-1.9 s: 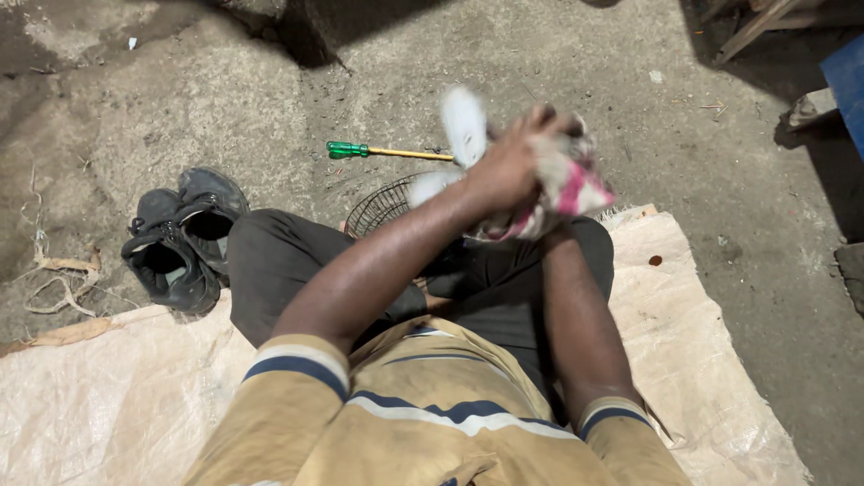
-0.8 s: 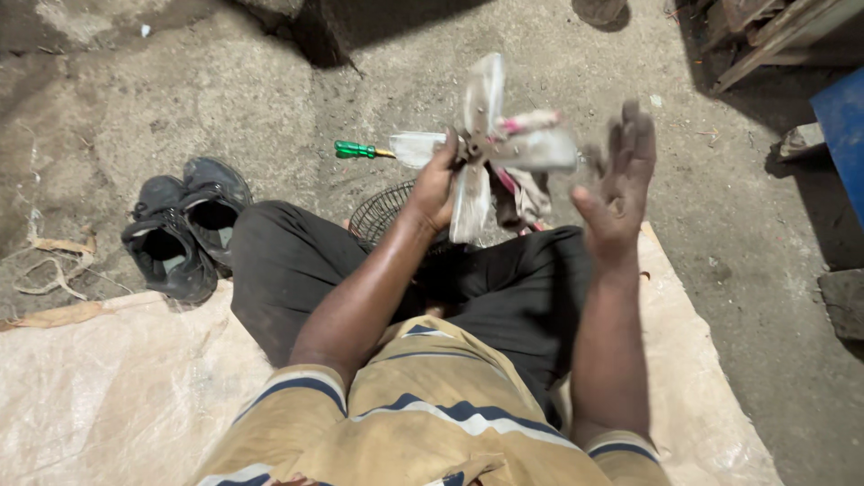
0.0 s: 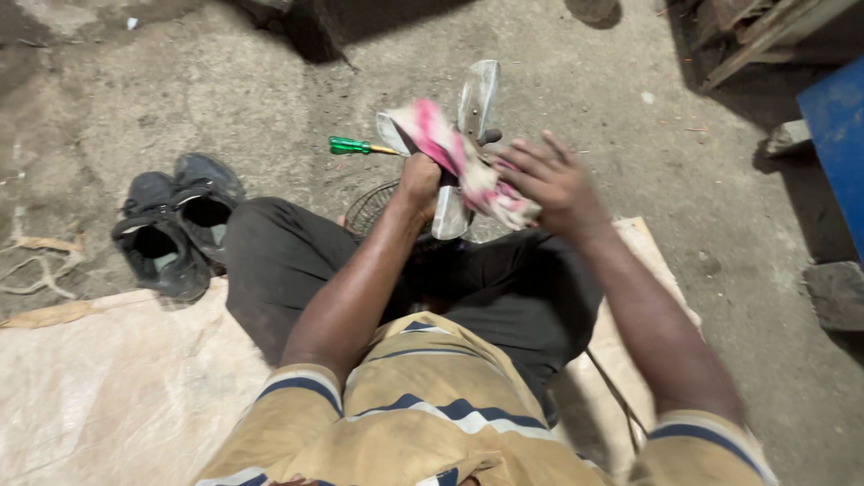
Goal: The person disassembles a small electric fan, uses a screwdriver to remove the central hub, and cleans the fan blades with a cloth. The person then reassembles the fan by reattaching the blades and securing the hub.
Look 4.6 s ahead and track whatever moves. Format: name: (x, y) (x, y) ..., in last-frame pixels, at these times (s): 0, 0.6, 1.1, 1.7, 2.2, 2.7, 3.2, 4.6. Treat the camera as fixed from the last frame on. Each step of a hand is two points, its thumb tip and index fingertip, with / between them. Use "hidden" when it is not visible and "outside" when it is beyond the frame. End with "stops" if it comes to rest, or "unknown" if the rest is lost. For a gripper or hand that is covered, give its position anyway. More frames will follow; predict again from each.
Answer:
four-blade fan propeller: (466, 143) (477, 186) (473, 195) (464, 178) (482, 145) (440, 185) (449, 190) (488, 213)
pink and white cloth: (456, 162) (499, 121) (542, 90) (506, 319) stops
left hand: (456, 134)/(483, 134) (458, 162)/(482, 168) (476, 191)/(487, 160) (473, 153)/(474, 147) (484, 160)/(469, 122) (430, 157)/(441, 176) (420, 185)/(436, 187) (465, 221)/(483, 226)
right hand: (516, 187)/(510, 165) (534, 121)/(524, 109) (543, 96)/(541, 64) (533, 228)/(529, 190) (479, 163)/(475, 155) (453, 185)/(445, 167) (456, 191)/(455, 177) (511, 229)/(496, 230)

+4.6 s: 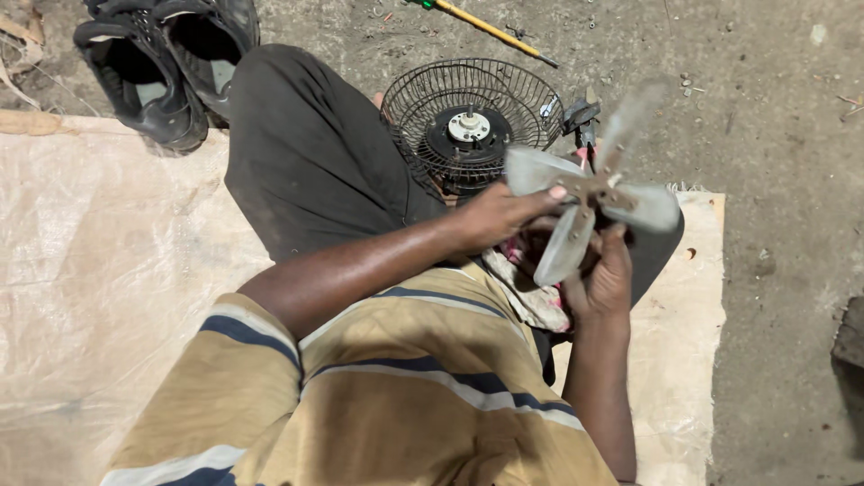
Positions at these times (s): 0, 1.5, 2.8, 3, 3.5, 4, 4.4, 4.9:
four-blade fan propeller: (593, 190) (618, 154) (594, 136) (579, 139) (566, 142) (564, 141) (565, 142) (559, 161)
fan body with black wire cage: (468, 131) (476, 228) (474, 223) (474, 224) (476, 224) (475, 224) (496, 226) (496, 226)
left hand: (562, 198)/(573, 201) (486, 208)/(489, 198) (487, 207)/(479, 188) (484, 206)/(484, 190) (484, 207)/(481, 191) (484, 206)/(480, 189) (454, 162)/(449, 163) (538, 143)/(487, 155)
right hand: (611, 229)/(584, 209) (616, 168)/(606, 152) (591, 151)/(586, 138) (577, 155)/(574, 142) (562, 159)/(560, 146) (561, 159)/(558, 145) (566, 159)/(556, 153) (549, 186)/(559, 168)

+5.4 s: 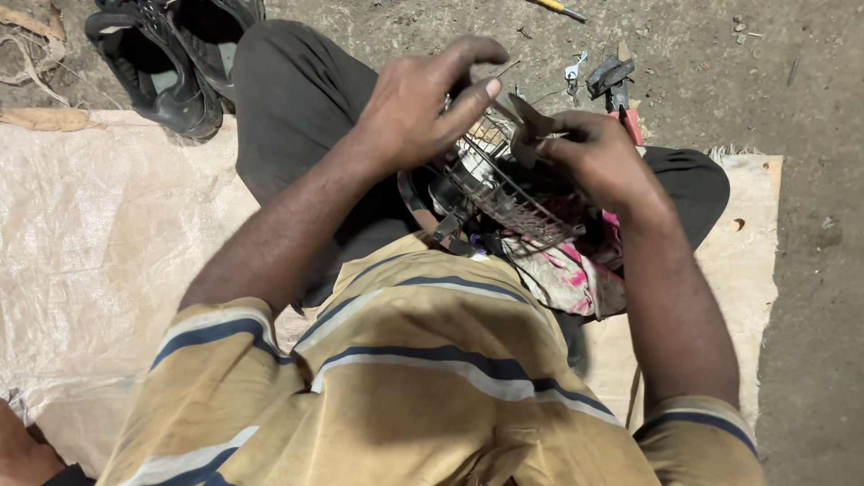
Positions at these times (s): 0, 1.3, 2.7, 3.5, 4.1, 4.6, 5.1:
four-blade fan propeller: (529, 128) (499, 129) (506, 168) (502, 161) (505, 154) (509, 161) (505, 165)
fan body with black wire cage: (486, 182) (483, 180) (460, 180) (445, 163) (416, 125) (430, 123) (434, 126)
left hand: (499, 90)/(499, 58) (497, 68)/(483, 37) (471, 43)/(467, 48) (463, 40)/(462, 48) (464, 44)/(458, 32) (467, 49)/(464, 39) (466, 51)/(463, 42)
right hand: (545, 148)/(535, 137) (508, 187)/(502, 150) (498, 167)/(496, 148) (494, 168)/(491, 146) (502, 160)/(492, 143) (503, 170)/(499, 149) (499, 175)/(496, 144)

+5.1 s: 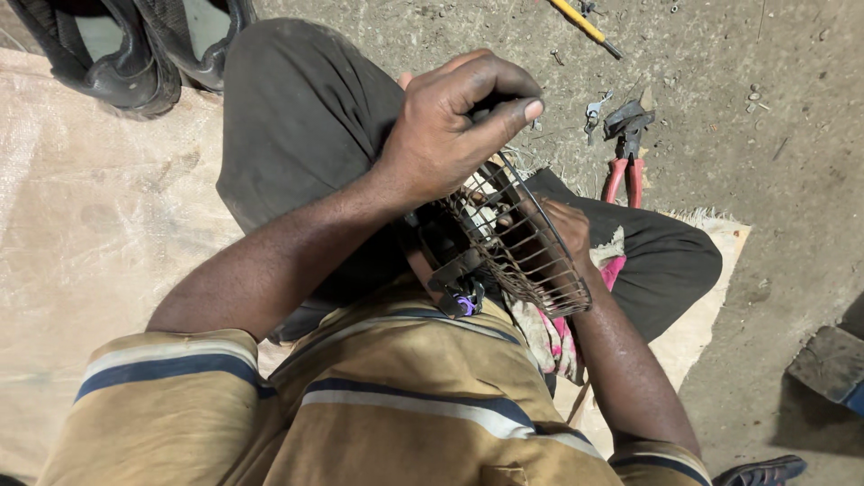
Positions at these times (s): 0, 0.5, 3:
four-blade fan propeller: (517, 212) (519, 212) (494, 213)
fan body with black wire cage: (494, 227) (492, 230) (463, 213)
right hand: (507, 219)/(514, 187) (515, 223)/(514, 196) (493, 233)/(497, 199)

